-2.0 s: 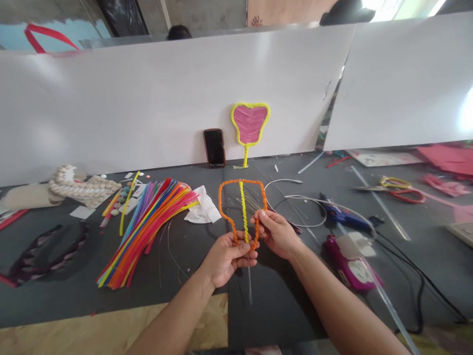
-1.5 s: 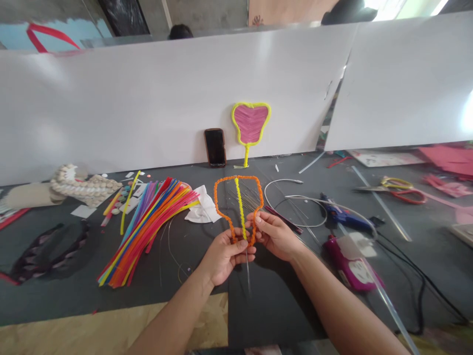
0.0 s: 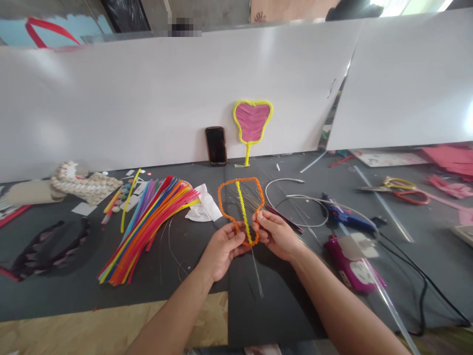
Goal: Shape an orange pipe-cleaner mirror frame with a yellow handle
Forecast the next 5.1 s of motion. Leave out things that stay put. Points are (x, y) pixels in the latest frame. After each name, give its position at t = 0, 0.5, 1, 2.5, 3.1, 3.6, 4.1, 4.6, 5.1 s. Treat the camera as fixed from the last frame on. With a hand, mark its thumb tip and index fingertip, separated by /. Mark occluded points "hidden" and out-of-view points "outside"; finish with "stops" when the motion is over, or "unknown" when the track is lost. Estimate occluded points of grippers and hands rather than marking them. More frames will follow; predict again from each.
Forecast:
orange pipe-cleaner frame with yellow stem: (243, 210) (231, 213) (233, 217) (234, 212) (246, 215) (242, 192) (215, 184) (218, 185) (207, 192)
left hand: (247, 232)/(246, 225) (222, 215)/(220, 217) (222, 216)/(222, 218) (243, 235)/(233, 214) (238, 229)/(237, 221) (245, 236)/(244, 235) (235, 226)/(235, 224) (210, 215)/(209, 205) (193, 210)/(197, 206)
right hand: (257, 215)/(256, 221) (244, 230)/(238, 225) (246, 225)/(242, 222) (254, 217)/(250, 213) (266, 206)/(263, 208) (272, 202)/(267, 198) (229, 243)/(227, 241) (229, 243)/(228, 243) (227, 246)/(227, 246)

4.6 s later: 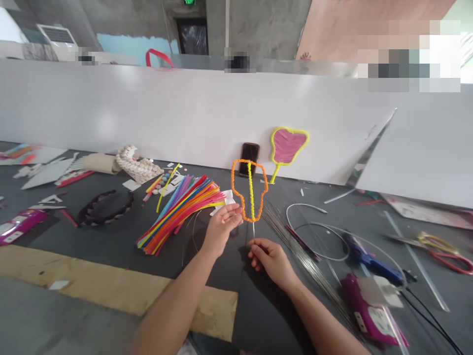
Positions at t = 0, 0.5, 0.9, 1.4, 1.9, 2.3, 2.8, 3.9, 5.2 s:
orange pipe-cleaner frame with yellow stem: (251, 191) (240, 195) (241, 204) (255, 211) (255, 212) (256, 212) (252, 213) (270, 204) (275, 211)
left hand: (241, 214)/(239, 206) (229, 206)/(229, 204) (232, 208)/(232, 209) (242, 213)/(246, 216) (244, 213)/(245, 224) (247, 217)/(249, 222) (255, 226)/(252, 233) (265, 236)/(261, 236) (271, 242)/(266, 241)
right hand: (250, 244)/(248, 245) (247, 247)/(245, 248) (246, 250)/(242, 245) (254, 242)/(250, 240) (253, 241)/(250, 243) (253, 243)/(249, 244) (251, 245)/(248, 249) (279, 227)/(272, 222) (294, 226)/(284, 219)

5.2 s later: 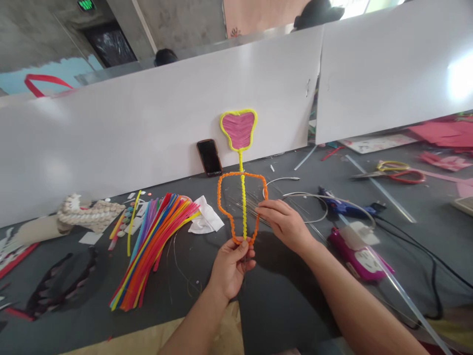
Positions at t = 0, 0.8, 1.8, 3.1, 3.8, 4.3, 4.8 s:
orange pipe-cleaner frame with yellow stem: (244, 207) (240, 216) (238, 223) (254, 232) (253, 232) (252, 233) (237, 225)
left hand: (250, 241)/(248, 240) (244, 235)/(242, 237) (220, 224)/(219, 226) (231, 229)/(235, 237) (239, 237)/(235, 232) (240, 237)/(233, 237) (224, 230)/(219, 228)
right hand: (266, 214)/(254, 212) (266, 219)/(253, 224) (264, 218)/(256, 208) (240, 239)/(243, 250) (240, 237)/(245, 246) (238, 239)/(244, 248) (256, 216)/(249, 218)

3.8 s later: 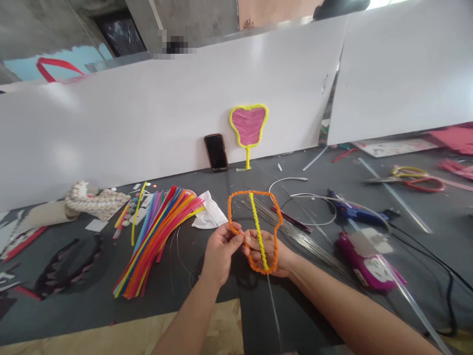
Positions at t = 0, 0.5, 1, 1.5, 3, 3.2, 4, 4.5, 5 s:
orange pipe-cleaner frame with yellow stem: (259, 231) (258, 231) (242, 223) (241, 216) (246, 218) (247, 218) (239, 216) (243, 246) (242, 257)
left hand: (244, 235)/(239, 229) (245, 234)/(238, 235) (229, 226)/(224, 224) (230, 225)/(224, 220) (256, 245)/(228, 214) (257, 247)/(229, 214) (248, 241)/(229, 214) (234, 263)/(230, 249) (196, 257)/(202, 243)
right hand: (245, 235)/(249, 244) (243, 237)/(248, 246) (263, 214)/(255, 216) (262, 220)/(259, 215) (272, 209)/(268, 199) (272, 207)/(268, 201) (267, 210)/(261, 207) (256, 232)/(253, 227) (286, 254)/(279, 249)

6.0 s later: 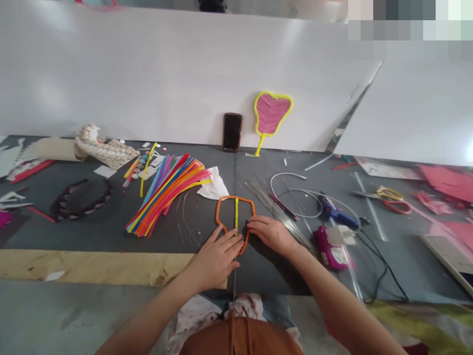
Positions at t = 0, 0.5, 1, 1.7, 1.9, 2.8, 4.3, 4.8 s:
orange pipe-cleaner frame with yellow stem: (236, 224) (237, 223) (236, 225) (242, 219) (244, 216) (243, 211) (249, 208) (247, 208)
left hand: (240, 263)/(248, 244) (244, 251)/(247, 250) (247, 254)/(251, 250) (251, 232)/(250, 237) (250, 230)/(250, 235) (246, 226)/(246, 232) (259, 216)/(256, 218) (257, 215)/(255, 217)
right hand: (252, 229)/(245, 226) (250, 228)/(246, 228) (252, 228)/(243, 227) (256, 226)/(250, 228) (256, 225)/(251, 226) (268, 202)/(261, 205) (269, 199)/(266, 203) (270, 198)/(262, 199)

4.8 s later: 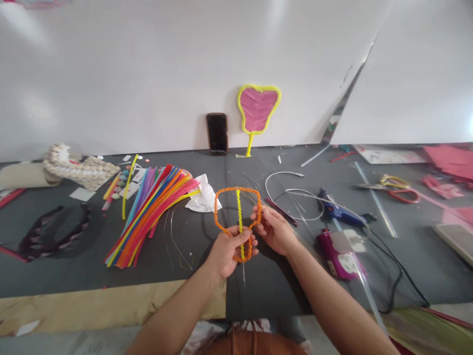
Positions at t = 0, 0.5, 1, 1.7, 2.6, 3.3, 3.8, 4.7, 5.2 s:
left hand: (251, 231)/(250, 232) (249, 229)/(245, 231) (251, 235)/(243, 230) (249, 234)/(240, 230) (250, 232)/(240, 229) (254, 234)/(243, 230) (246, 227)/(247, 226) (239, 222)/(239, 225) (239, 222)/(238, 225)
right hand: (264, 209)/(256, 210) (249, 228)/(248, 224) (249, 228)/(248, 224) (251, 226)/(241, 221) (253, 227)/(243, 226) (255, 213)/(255, 214) (257, 212)/(254, 213) (252, 219)/(252, 221) (252, 218)/(253, 221)

